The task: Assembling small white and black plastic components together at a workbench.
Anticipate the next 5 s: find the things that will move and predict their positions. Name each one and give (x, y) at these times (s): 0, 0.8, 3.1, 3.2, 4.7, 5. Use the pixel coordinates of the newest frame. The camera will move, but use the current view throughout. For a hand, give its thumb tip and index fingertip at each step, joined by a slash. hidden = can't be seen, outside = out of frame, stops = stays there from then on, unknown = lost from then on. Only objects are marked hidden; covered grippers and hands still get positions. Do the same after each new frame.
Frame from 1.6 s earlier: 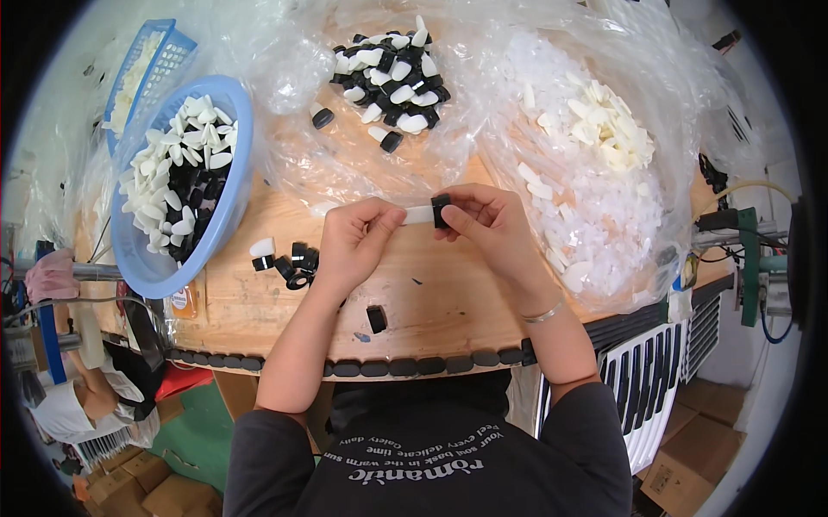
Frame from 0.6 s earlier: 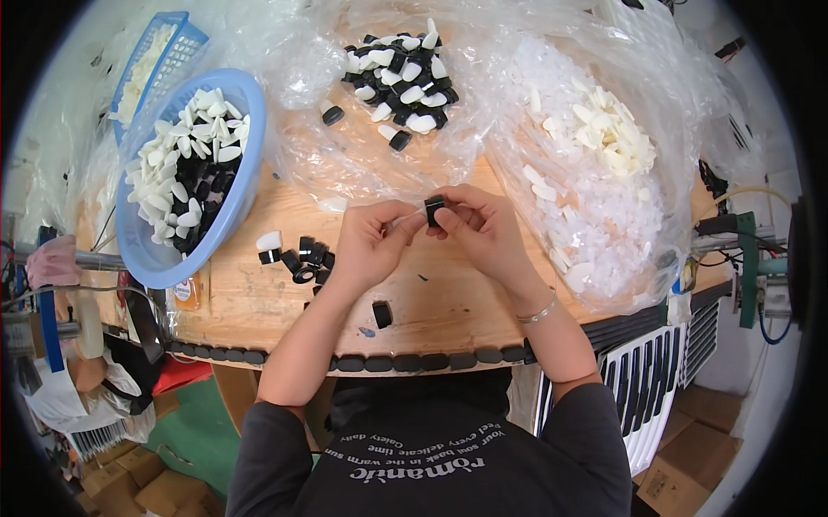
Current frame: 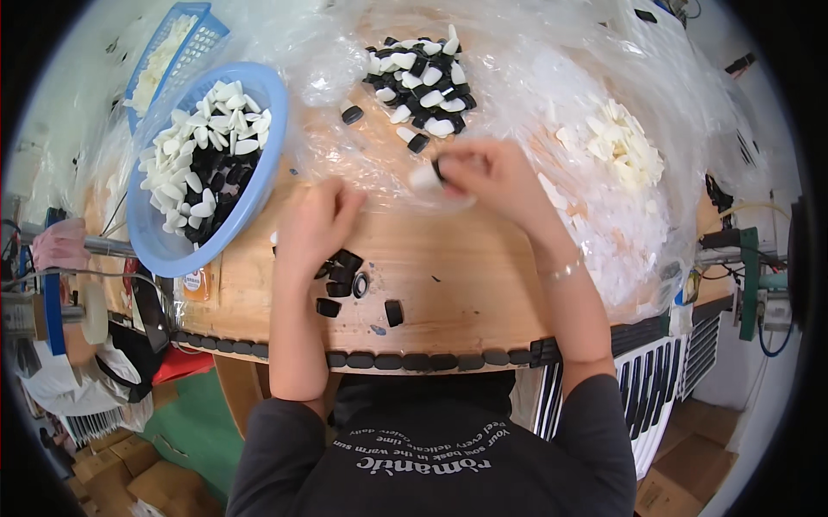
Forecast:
black oval plastic cap: (393, 313) (393, 313) (444, 202) (441, 203) (440, 208) (453, 200)
white plastic tip: (375, 213) (409, 228) (465, 199) (463, 200) (462, 211) (435, 207)
left hand: (361, 194)/(351, 202) (403, 240)/(400, 231) (431, 221)/(428, 203) (429, 219)/(427, 203) (423, 218)/(421, 212) (419, 215)/(419, 208)
right hand: (441, 167)/(436, 156) (419, 236)/(412, 218) (448, 217)/(443, 203) (448, 217)/(441, 203) (447, 220)/(439, 202) (454, 216)/(465, 190)

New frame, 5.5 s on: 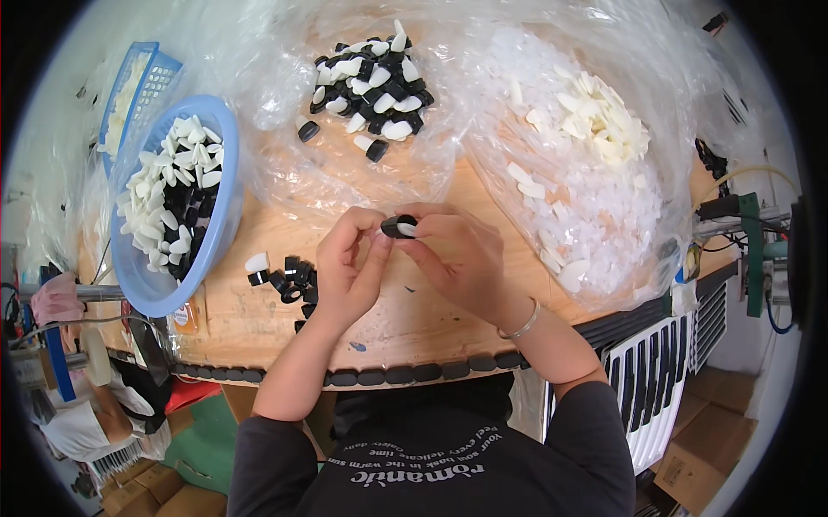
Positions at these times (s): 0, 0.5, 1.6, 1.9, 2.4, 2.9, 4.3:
white plastic tip: (406, 229) (402, 229) (395, 243) (395, 239) (397, 234) (398, 229) (409, 236)
left hand: (386, 235)/(386, 228) (381, 235)/(379, 229) (388, 242)/(396, 226) (388, 244)/(392, 228) (380, 240)/(386, 223) (391, 239)/(389, 206) (412, 244)/(399, 214)
right hand: (401, 243)/(416, 224) (402, 249)/(411, 230) (404, 254)/(409, 245) (404, 250)/(408, 240) (408, 246)/(409, 234) (395, 248)/(406, 235) (441, 225)/(452, 218)

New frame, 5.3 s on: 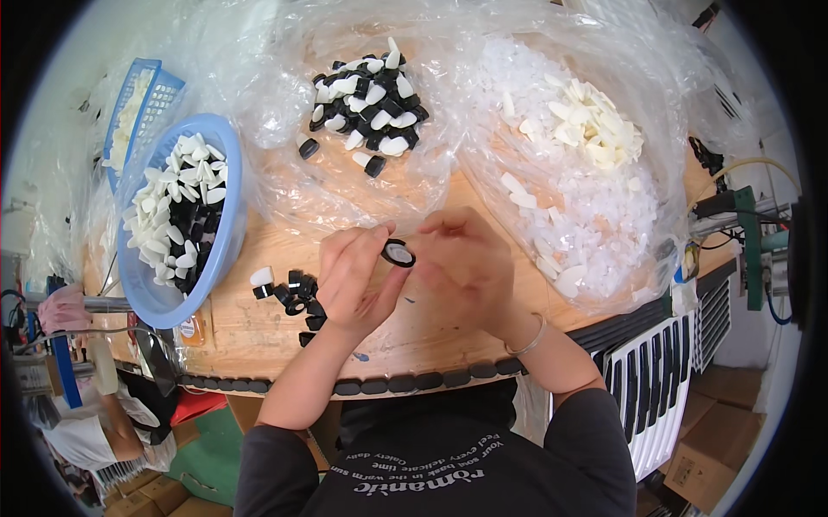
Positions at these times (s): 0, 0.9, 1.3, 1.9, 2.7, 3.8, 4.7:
black oval plastic cap: (397, 253) (404, 260) (376, 232) (389, 232) (410, 252) (421, 230) hidden
white plastic tip: (399, 253) (380, 239) (372, 233) (388, 231) hidden (405, 232) hidden
left hand: (400, 257)/(385, 228) (405, 261)/(406, 233) (378, 244)/(366, 211) (391, 247)/(384, 213) (410, 264)/(406, 233) (386, 241)/(389, 245) (287, 265)/(280, 256)
right hand: (416, 262)/(414, 246) (401, 258)/(391, 246) (516, 129)/(513, 129) (489, 122)/(488, 119) (424, 248)/(426, 247) (423, 235)/(419, 216) (421, 182)/(422, 159)

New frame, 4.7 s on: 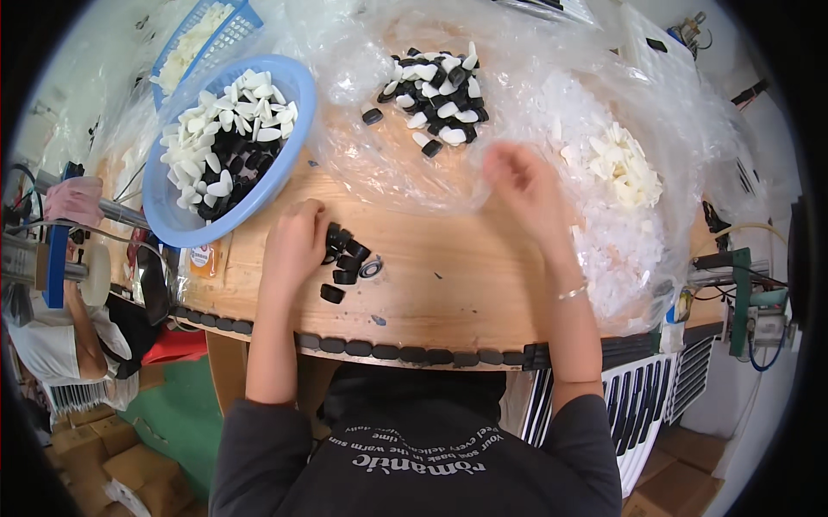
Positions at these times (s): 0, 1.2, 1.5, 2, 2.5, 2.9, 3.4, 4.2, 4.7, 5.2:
black oval plastic cap: hidden hidden (426, 228) (457, 219) (452, 213) (464, 207) (471, 203) (463, 213) (461, 222) (465, 227)
white plastic tip: hidden (445, 223) (480, 201) (479, 209) (468, 217) (484, 208) (455, 202) (474, 215) (464, 225) (450, 222)
left hand: (329, 216)/(324, 205) (433, 232)/(433, 218) (426, 237)/(416, 222) (456, 234)/(453, 214) (449, 229)/(449, 199) (447, 218)/(451, 208) (437, 210)/(439, 206) (445, 219)/(447, 212) (443, 227)/(450, 221) (442, 228)/(449, 222)
right hand: (482, 170)/(485, 152) (448, 233)/(444, 210) (479, 207)/(474, 194) (477, 215)/(476, 204) (459, 229)/(459, 210) (470, 217)/(463, 202) (470, 220)/(484, 195) (459, 234)/(485, 199) (461, 238)/(475, 206) (472, 231)/(465, 211)

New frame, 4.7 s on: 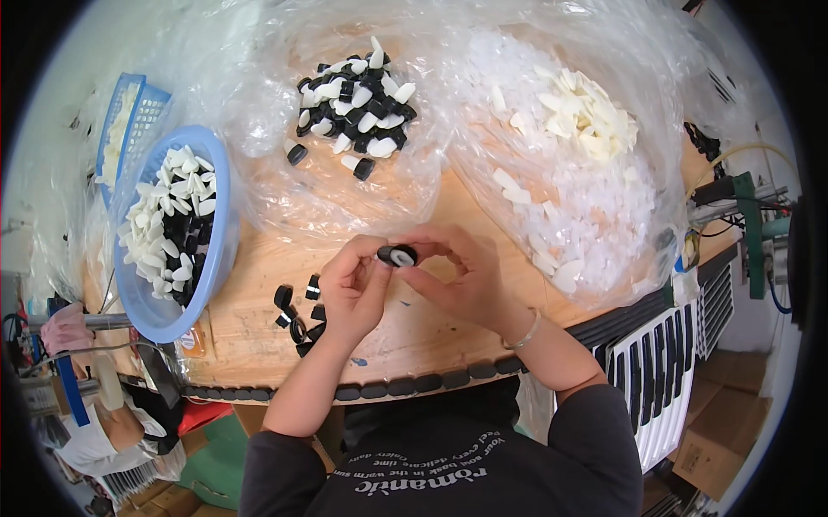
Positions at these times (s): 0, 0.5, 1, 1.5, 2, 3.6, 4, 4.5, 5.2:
white plastic tip: (401, 257) (387, 257) (413, 256) (414, 261) (406, 268) (389, 246) (387, 245) (396, 251) (386, 250)
left hand: (387, 259)/(392, 251) (388, 258)/(392, 252) (392, 261)/(397, 255) (393, 269)/(397, 253) (397, 275)/(400, 255) (387, 261)/(382, 227) (390, 257)/(379, 228) (397, 259)/(380, 235) (390, 260)/(373, 233)
right hand: (406, 269)/(408, 232) (417, 256)/(402, 238) (405, 268)/(398, 243) (408, 276)/(399, 249) (404, 277)/(396, 252) (517, 183)/(513, 178) (541, 167)/(542, 167) (409, 252)/(419, 252) (400, 264)/(397, 246)

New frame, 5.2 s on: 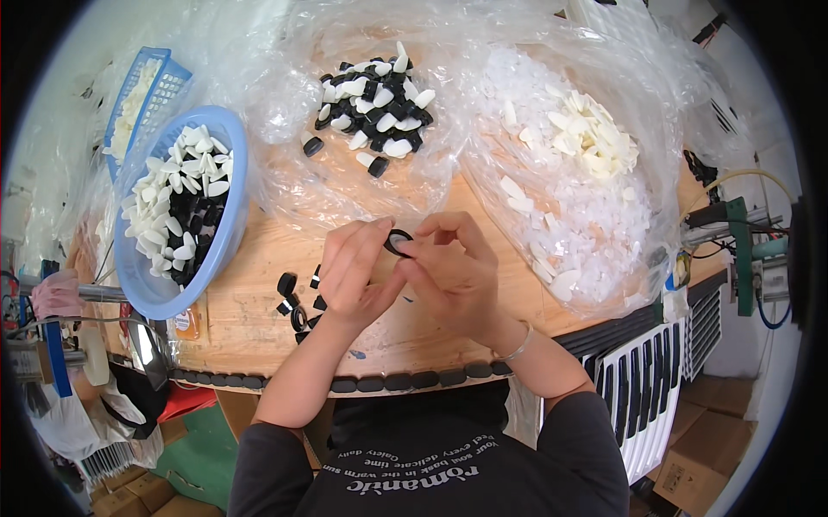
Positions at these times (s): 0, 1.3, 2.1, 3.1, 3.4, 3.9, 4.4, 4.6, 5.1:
black oval plastic cap: (400, 243) (391, 229) (410, 246) (428, 230) (429, 230) (419, 227) (346, 158) stops
white plastic tip: (400, 242) (389, 229) hidden (410, 233) (408, 234) (401, 235) (334, 166) stops
black oval plastic cap: hidden hidden hidden hidden hidden hidden (390, 263) (407, 256) (398, 243)
white plastic tip: hidden hidden hidden hidden hidden hidden hidden (527, 180) (416, 238)
left hand: (400, 254)/(390, 224) (392, 246)/(388, 212) (414, 258)/(407, 227) (396, 237)/(398, 240) (393, 233)/(395, 240) (385, 264)/(372, 251) (386, 266)/(384, 258) (407, 268)/(403, 253) (407, 254)/(393, 217)
right hand: (412, 257)/(412, 238) (495, 140)/(496, 140) (416, 239)/(420, 243) (432, 228)/(426, 212) (431, 229)/(429, 216) (412, 219)/(412, 213) (517, 175)/(524, 170) (514, 183)/(522, 179) (417, 244)/(412, 227)

